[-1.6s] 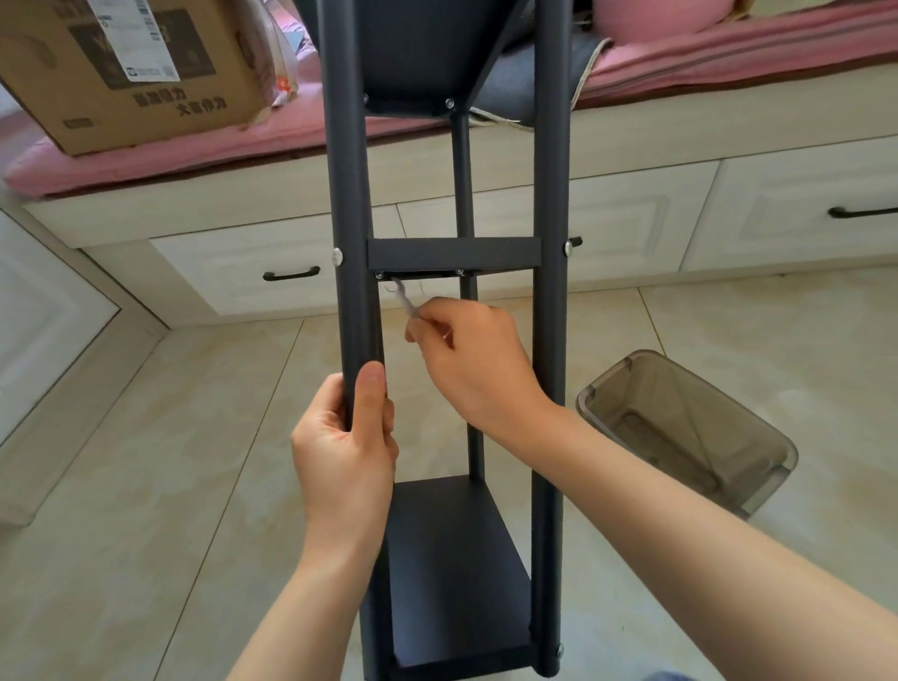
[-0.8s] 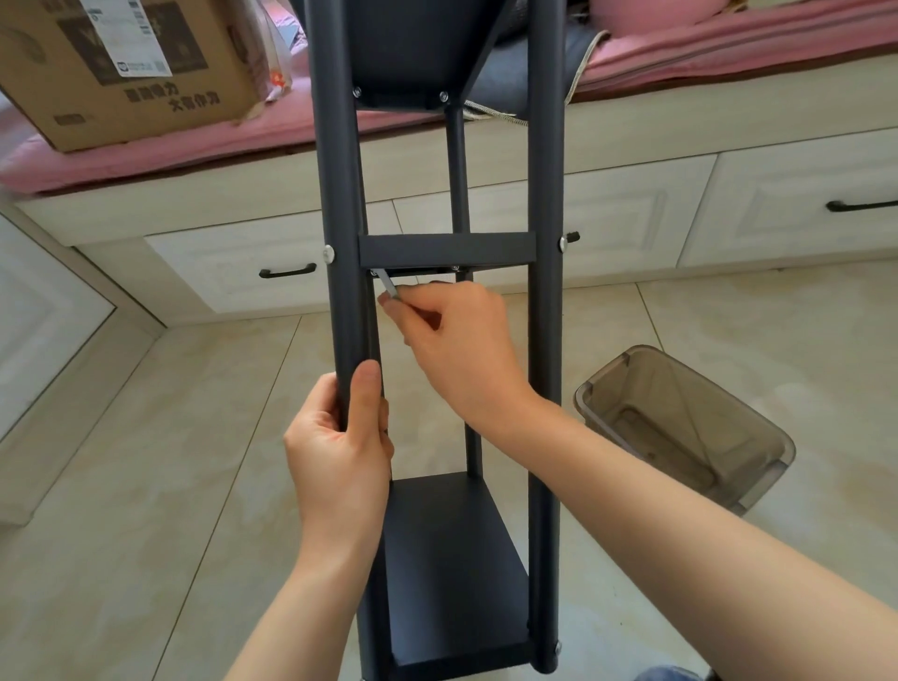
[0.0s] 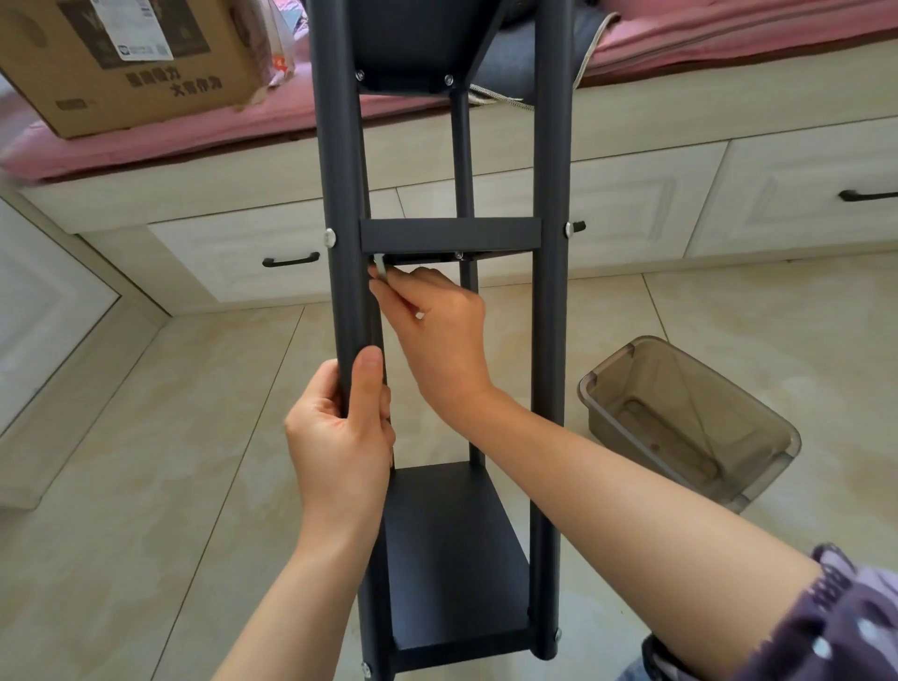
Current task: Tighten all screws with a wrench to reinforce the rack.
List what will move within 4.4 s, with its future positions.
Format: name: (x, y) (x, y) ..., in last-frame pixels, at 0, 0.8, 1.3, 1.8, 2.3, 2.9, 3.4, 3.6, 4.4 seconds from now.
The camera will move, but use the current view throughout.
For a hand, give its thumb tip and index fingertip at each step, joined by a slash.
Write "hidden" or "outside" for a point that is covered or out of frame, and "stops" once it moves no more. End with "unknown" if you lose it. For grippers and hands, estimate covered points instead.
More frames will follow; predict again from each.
black three-tier rack: (443, 240) (421, 260) (401, 272) (408, 276) (405, 274) (412, 291) (406, 286) (417, 285) (456, 264)
small silver wrench: (383, 271) (545, 239) (512, 105) (503, 115) (488, 118) (349, 135) (460, 345) (455, 353) (438, 298)
left hand: (368, 345)/(379, 397) (338, 374)/(359, 422) (310, 388)/(340, 427) (301, 378)/(336, 411) (529, 357)/(521, 365) (407, 362)/(425, 418) (368, 351)/(396, 406) (373, 345)/(407, 388) (408, 318)/(415, 327)
right hand: (388, 283)/(384, 281) (547, 260)/(535, 302) (511, 145)/(488, 170) (507, 165)/(493, 200) (493, 160)/(467, 191) (373, 170)/(346, 211) (469, 361)/(448, 375) (466, 370)/(446, 386) (451, 308)/(429, 327)

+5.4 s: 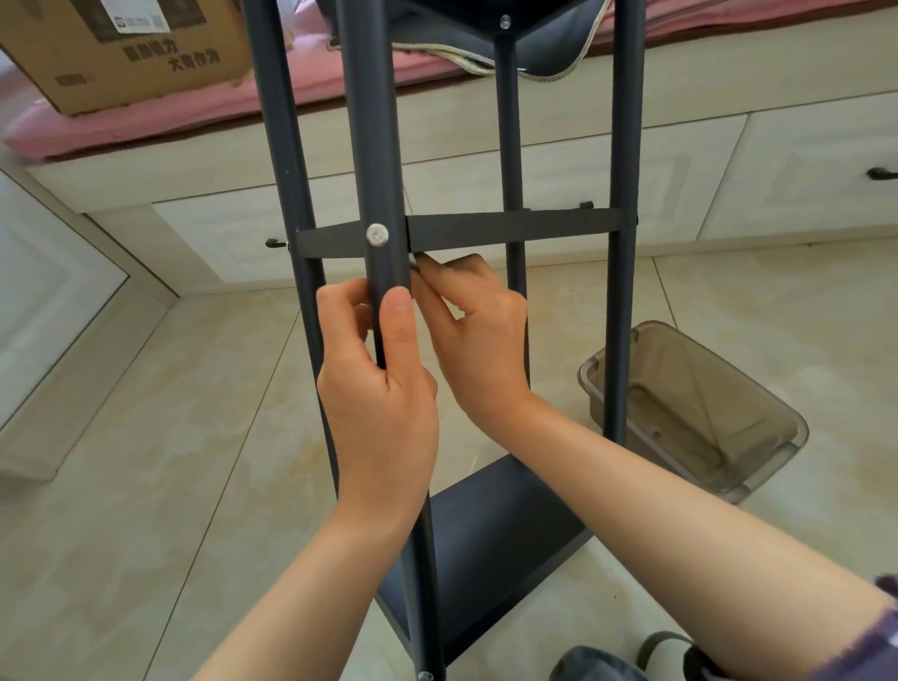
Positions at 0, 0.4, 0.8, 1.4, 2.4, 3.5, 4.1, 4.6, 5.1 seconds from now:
black three-tier rack: (456, 230) (451, 232) (457, 233) (452, 234) (445, 244) (426, 286) (420, 308) (383, 273) (251, 305)
small silver wrench: (414, 264) (425, 273) (440, 268) (422, 266) (437, 288) (607, 201) (557, 207) (465, 204) (277, 215)
left hand: (392, 281)/(399, 296) (383, 283)/(391, 300) (395, 285)/(404, 294) (390, 286)/(398, 300) (363, 305)/(371, 309) (311, 398)/(289, 406) (311, 385)/(296, 396) (328, 344)/(242, 308) (353, 412)/(289, 350)
right hand: (418, 276)/(412, 260) (429, 296)/(412, 291) (448, 280)/(428, 283) (428, 279)/(421, 286) (441, 310)/(429, 320) (598, 210)/(575, 229) (558, 227)/(534, 250) (450, 221)/(420, 250) (296, 241)/(249, 270)

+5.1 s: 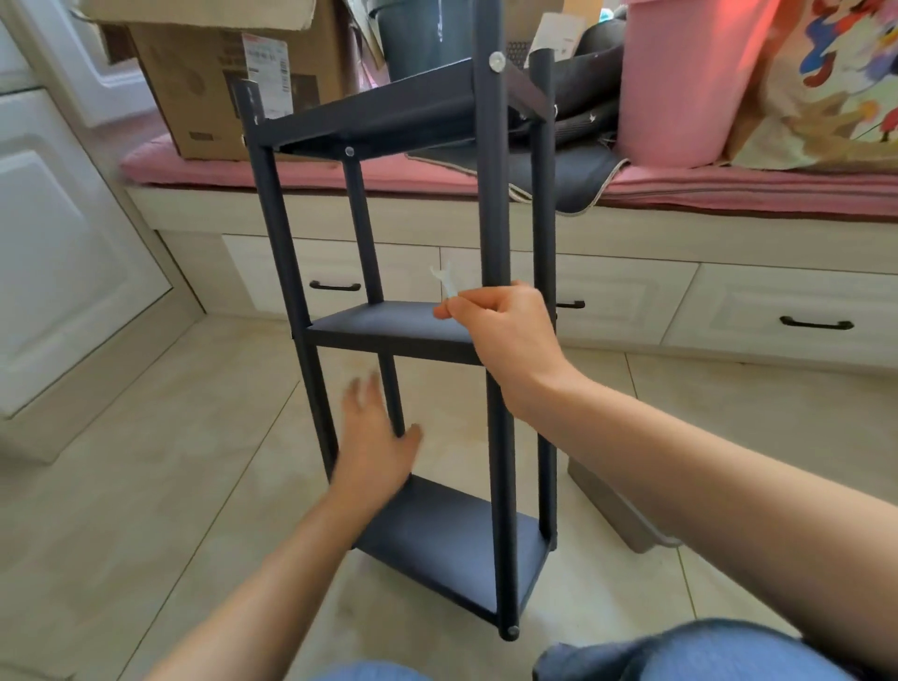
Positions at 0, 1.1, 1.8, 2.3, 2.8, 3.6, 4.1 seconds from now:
black three-tier rack: (418, 330) (401, 313) (418, 306) (411, 303) (407, 304) (389, 305) (390, 304)
small silver wrench: (448, 285) (451, 365) (415, 337) (391, 332) (373, 324) (387, 344) (372, 326)
left hand: (416, 420)/(374, 368) (378, 345)/(407, 399) (385, 338)/(399, 399) (358, 326)/(385, 388) (352, 330)/(380, 388) (337, 330)/(367, 393) (338, 332)/(363, 391)
right hand: (446, 299)/(432, 311) (453, 378)/(440, 380) (420, 351)/(402, 345) (393, 343)/(382, 340) (374, 334)/(372, 341) (397, 355)/(381, 367) (378, 332)/(362, 335)

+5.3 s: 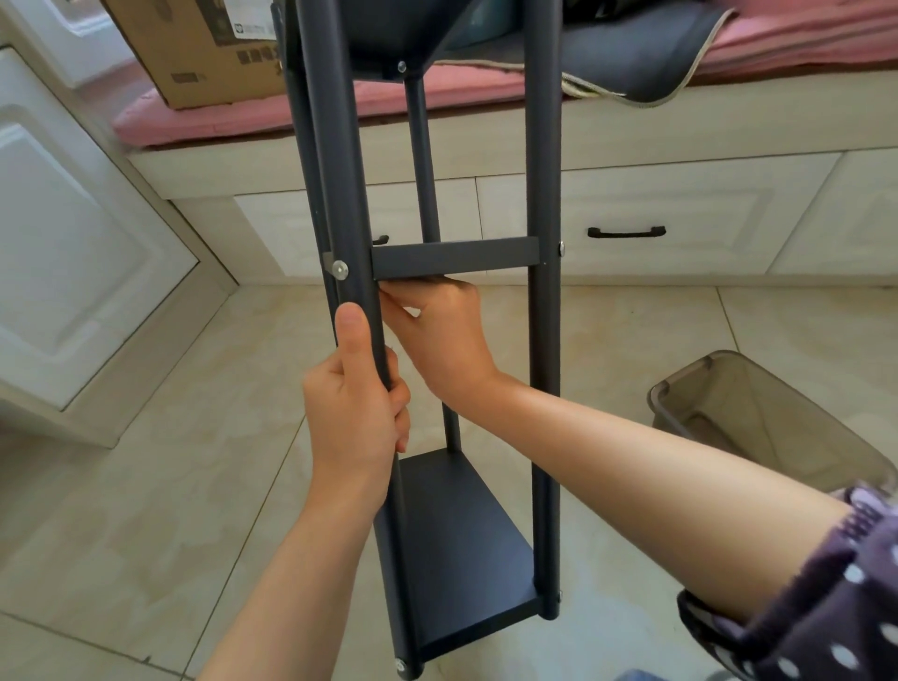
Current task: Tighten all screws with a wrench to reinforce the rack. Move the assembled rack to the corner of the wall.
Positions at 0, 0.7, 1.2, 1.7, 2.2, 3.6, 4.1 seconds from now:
black three-tier rack: (428, 260) (423, 279) (461, 292) (497, 289) (514, 290) (467, 356) (477, 366)
small silver wrench: hidden (461, 349) (669, 388) (701, 437) (727, 477) stops
left hand: (347, 304)/(402, 383) (347, 345)/(401, 416) (425, 374)/(460, 449) (482, 377)/(500, 437) (509, 387)/(531, 456) (596, 411)/(595, 382) (566, 404)/(584, 398)
right hand: (378, 289)/(372, 281) (489, 370)/(469, 382) (730, 424)/(712, 436) (793, 446)/(794, 473) (732, 362)/(702, 367) (709, 251)/(675, 188) (741, 297)/(717, 238)

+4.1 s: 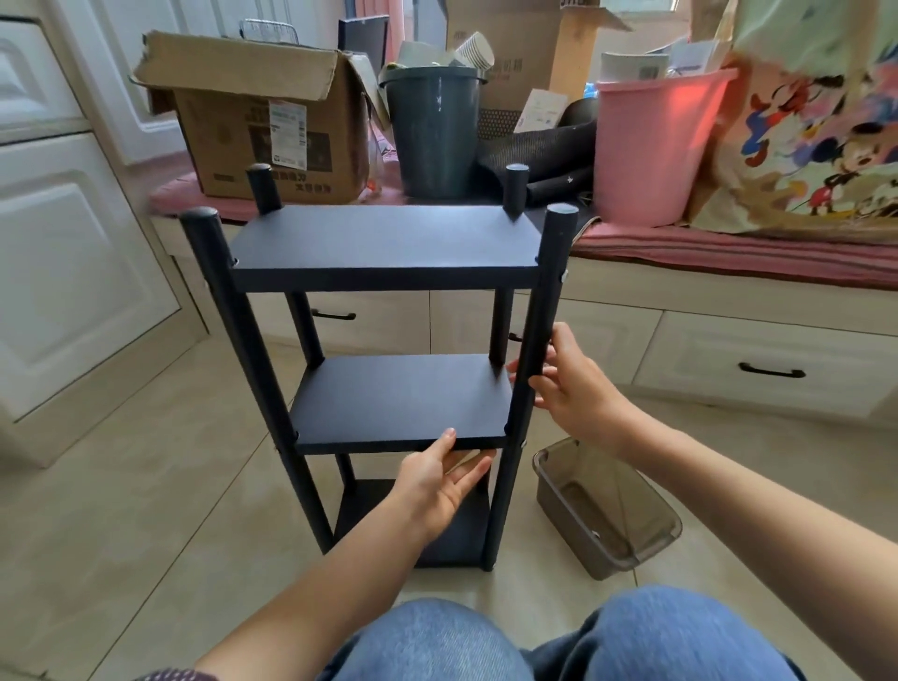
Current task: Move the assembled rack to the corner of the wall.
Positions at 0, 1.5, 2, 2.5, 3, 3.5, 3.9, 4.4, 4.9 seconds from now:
black three-tier rack: (404, 400) (406, 312) (411, 233) outside outside hidden hidden hidden outside
left hand: (456, 433)/(469, 433) (307, 223)/(303, 229) (313, 187)/(303, 195) outside outside outside outside outside outside
right hand: (538, 376)/(524, 345) (502, 218)/(505, 219) (501, 187)/(505, 181) outside outside unknown

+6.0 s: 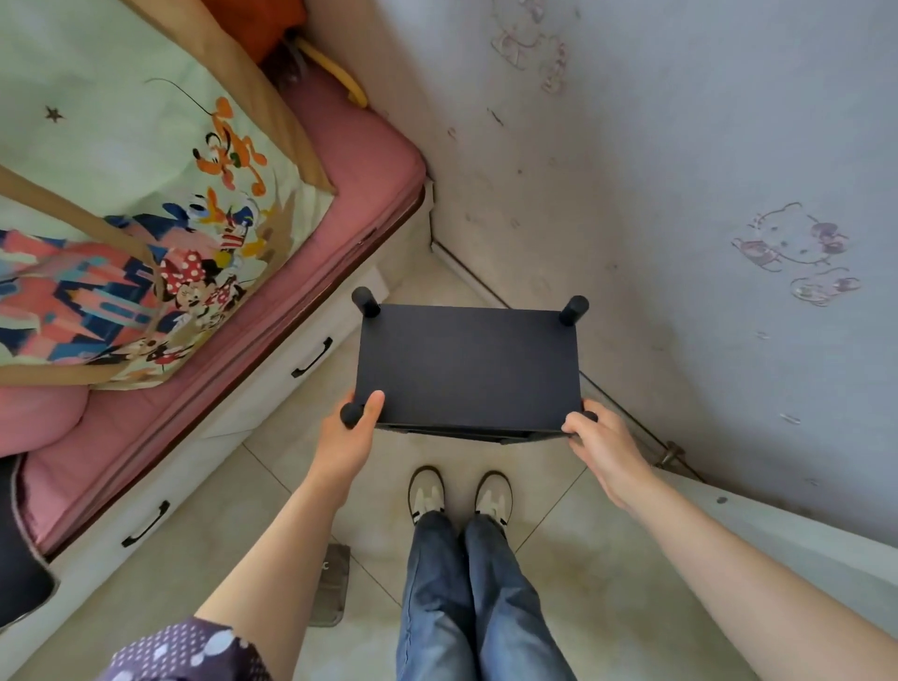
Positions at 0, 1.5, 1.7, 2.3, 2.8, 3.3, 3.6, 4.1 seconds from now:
black three-tier rack: (470, 390) (463, 411) (462, 391) (473, 282) (482, 257) (476, 255) (476, 250) (473, 248)
left hand: (377, 390)/(371, 381) (380, 364)/(377, 375) (383, 340)/(379, 351) (419, 212)/(409, 204) (432, 189)/(424, 155) (388, 191)/(371, 162) (379, 194)/(382, 193) (377, 195)/(382, 198)
right hand: (562, 428)/(554, 422) (551, 391)/(552, 396) (554, 379)/(553, 385) (554, 301)/(554, 311) (546, 288)/(549, 294) (545, 285)/(552, 287) (545, 310)/(545, 332) (515, 314)/(516, 325)

